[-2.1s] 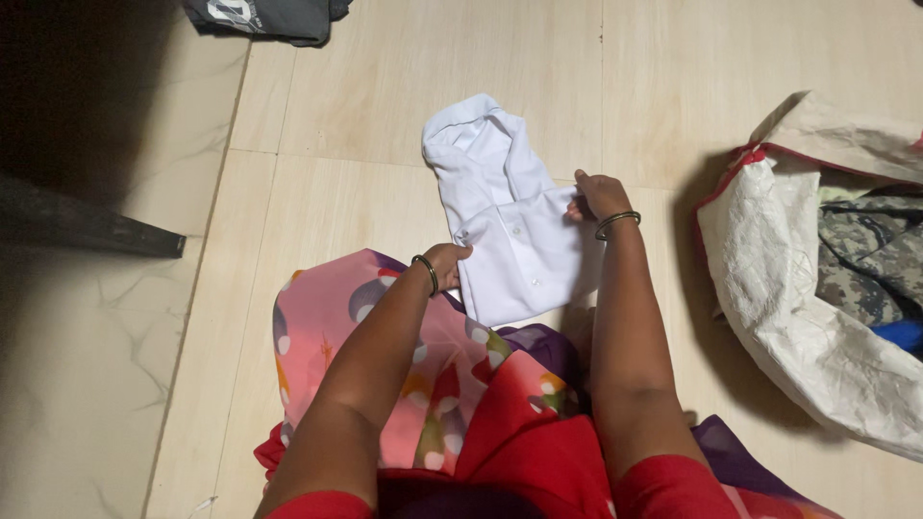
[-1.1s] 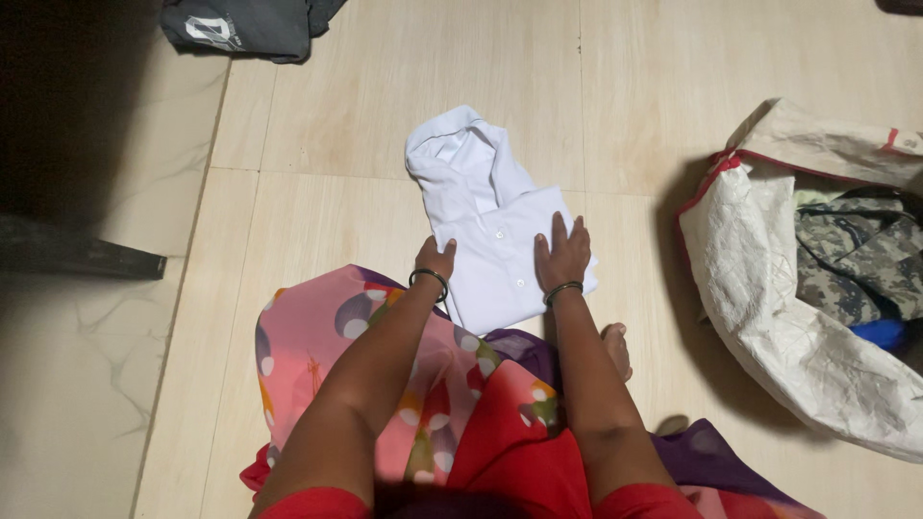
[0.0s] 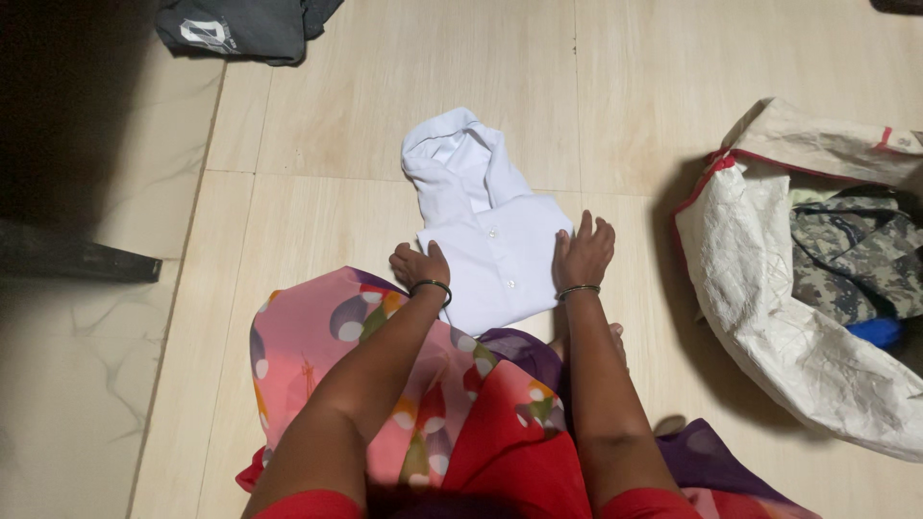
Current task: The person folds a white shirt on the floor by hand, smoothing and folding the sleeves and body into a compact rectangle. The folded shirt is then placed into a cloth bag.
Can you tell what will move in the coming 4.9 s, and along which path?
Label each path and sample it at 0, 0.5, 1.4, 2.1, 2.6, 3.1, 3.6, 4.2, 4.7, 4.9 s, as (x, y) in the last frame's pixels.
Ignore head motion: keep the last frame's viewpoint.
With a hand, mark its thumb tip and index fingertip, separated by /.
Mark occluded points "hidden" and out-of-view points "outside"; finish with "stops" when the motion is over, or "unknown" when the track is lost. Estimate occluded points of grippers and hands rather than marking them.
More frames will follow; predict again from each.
white button-up shirt: (487, 226) (489, 223) (493, 216) (491, 221) (500, 224) (495, 222) (499, 222) (536, 273) (519, 270) (516, 270)
left hand: (435, 246)/(408, 247) (445, 251)/(424, 241) (464, 273)/(442, 275) (449, 291)/(426, 278) (439, 289)/(474, 250) (437, 292)/(484, 261) (448, 290)/(481, 264) (483, 286)/(489, 295) (473, 269)/(475, 257) (470, 267)/(451, 256)
right hand: (560, 233)/(585, 211) (532, 246)/(549, 221) (564, 241)/(585, 226) (535, 258)/(538, 234) (615, 277)/(602, 235) (599, 282)/(558, 249) (598, 276)/(571, 254) (622, 248)/(610, 259) (564, 256)/(582, 231) (566, 247)/(587, 230)

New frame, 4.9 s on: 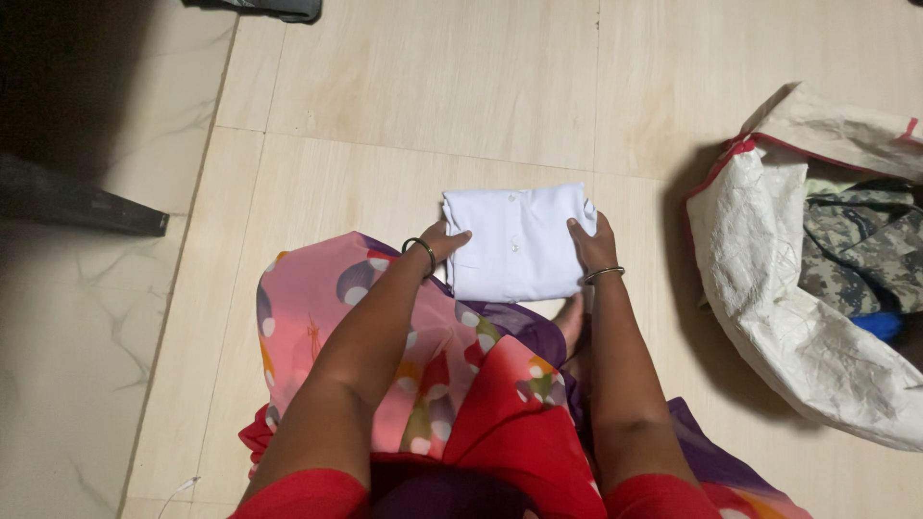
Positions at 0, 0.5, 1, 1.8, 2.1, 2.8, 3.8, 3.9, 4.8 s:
white button-up shirt: (516, 242) (509, 244) (511, 247) (509, 244) (505, 245) (512, 245) (506, 247) (506, 243) (506, 204)
left hand: (472, 236)/(452, 226) (468, 227)/(448, 230) (464, 219)/(456, 235) (462, 223)/(443, 220) (460, 223)/(437, 216) (454, 222)/(440, 222) (475, 240)/(468, 239) (473, 239)/(467, 236) (449, 207)/(440, 203)
right hand: (568, 222)/(590, 206) (565, 217)/(574, 222) (578, 216)/(581, 224) (576, 216)/(580, 219) (566, 218)/(572, 225) (586, 211)/(585, 210) (551, 233)/(548, 229) (552, 233)/(546, 230) (593, 220)/(592, 218)

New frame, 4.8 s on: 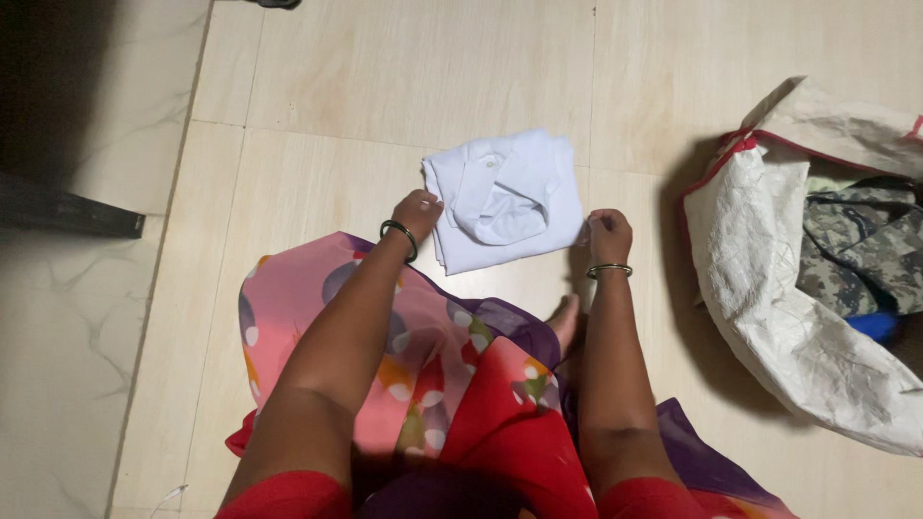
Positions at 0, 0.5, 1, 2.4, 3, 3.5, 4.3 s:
white button-up shirt: (503, 200) (494, 204) (502, 215) stops
left hand: (444, 204)/(435, 200) (451, 197)/(435, 202) (460, 201)/(446, 188) (472, 217)/(455, 189) (472, 220)/(457, 190) (474, 222)/(458, 191) (470, 221)/(447, 187)
right hand: (594, 216)/(592, 214) (542, 185)/(561, 183) (553, 204)/(552, 211) (561, 203)/(563, 208) (553, 189)/(562, 180) (549, 191)/(548, 187) (546, 194)/(563, 168)

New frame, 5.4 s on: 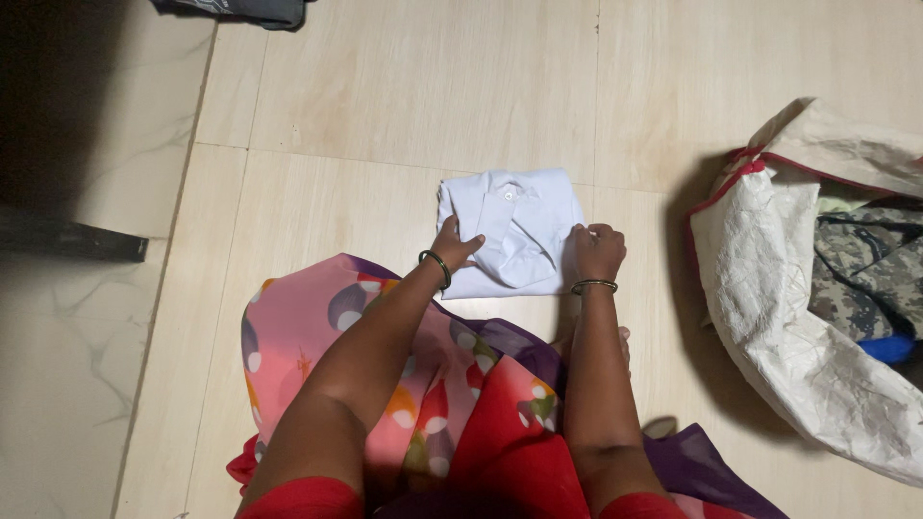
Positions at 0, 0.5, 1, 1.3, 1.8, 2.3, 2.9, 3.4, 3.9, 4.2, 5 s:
white button-up shirt: (509, 234) (509, 231) (510, 231) (509, 227) (507, 184) (504, 187) (506, 187) (516, 187) (522, 209) (519, 224) (519, 240)
left hand: (484, 239)/(458, 215) (483, 240)/(457, 215) (485, 230)/(468, 213) (463, 143)/(472, 141) (465, 192)/(434, 162) (461, 228)/(464, 213) (464, 253)/(470, 238) (471, 272)/(484, 257) (469, 328)/(486, 328) (468, 365)/(481, 368) (469, 385)/(473, 385)
right hand: (580, 229)/(589, 233) (567, 228)/(589, 226) (577, 226)/(591, 216) (584, 225)/(594, 218) (567, 227)/(593, 213) (556, 277)/(549, 265) (549, 271)/(554, 259) (555, 266)/(581, 196) (595, 299)/(589, 284) (593, 372)/(580, 326) (592, 392)/(575, 327)

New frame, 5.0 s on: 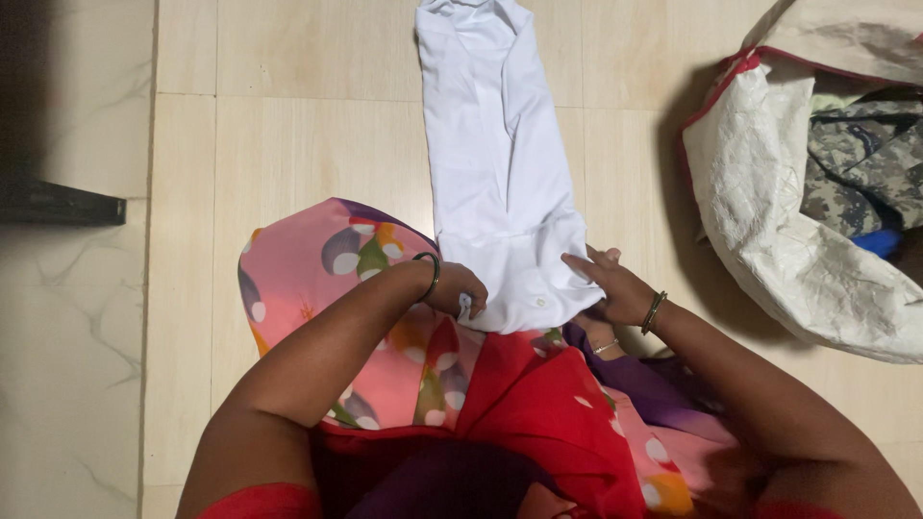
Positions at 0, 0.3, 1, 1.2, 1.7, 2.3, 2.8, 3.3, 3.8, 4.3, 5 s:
white button-up shirt: (500, 167) (500, 166) (500, 154) (498, 146) (499, 143) (496, 144) (501, 145) (493, 148) (499, 144) (512, 169) (494, 164)
left hand: (461, 316)/(465, 317) (462, 318)/(466, 317) (469, 280)/(480, 267) (468, 261)/(469, 259) (438, 155)/(446, 156) (449, 173)/(439, 160) (425, 201)/(420, 153) (410, 210)/(459, 183) (439, 213)/(451, 185) (451, 177)/(448, 180) (455, 161)/(442, 159)
right hand: (581, 312)/(562, 251) (582, 313)/(566, 247) (601, 279)/(582, 263) (616, 271)/(598, 252) (601, 153)/(579, 150) (561, 175)/(561, 169) (596, 193)/(590, 153) (585, 205)/(543, 181) (571, 207)/(577, 165) (591, 169)/(583, 179) (542, 149)/(544, 145)

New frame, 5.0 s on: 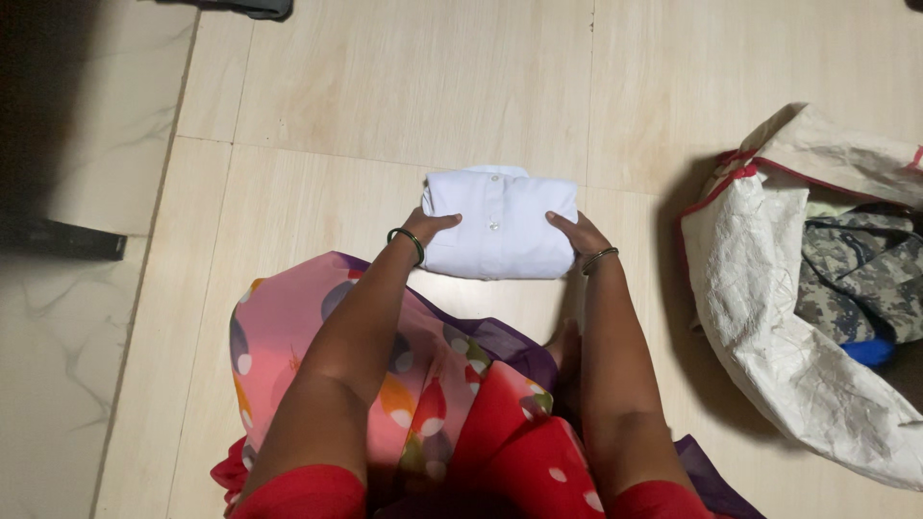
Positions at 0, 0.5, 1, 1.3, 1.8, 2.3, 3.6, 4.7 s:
white button-up shirt: (499, 223) (505, 220) (513, 192) (512, 194) (509, 206) (521, 220) (522, 219) (515, 237)
left hand: (461, 220)/(448, 214) (466, 220)/(459, 200) (438, 212)/(448, 202) (465, 211)/(445, 196) (475, 189)/(469, 201) (486, 238)/(462, 215) (489, 226)/(465, 203) (480, 213)/(472, 213)
right hand: (547, 216)/(549, 209) (551, 227)/(550, 209) (630, 232)/(632, 223) (577, 200)/(588, 196) (563, 199)/(569, 182) (577, 233)/(590, 216) (583, 186)/(606, 180) (545, 228)/(571, 217)

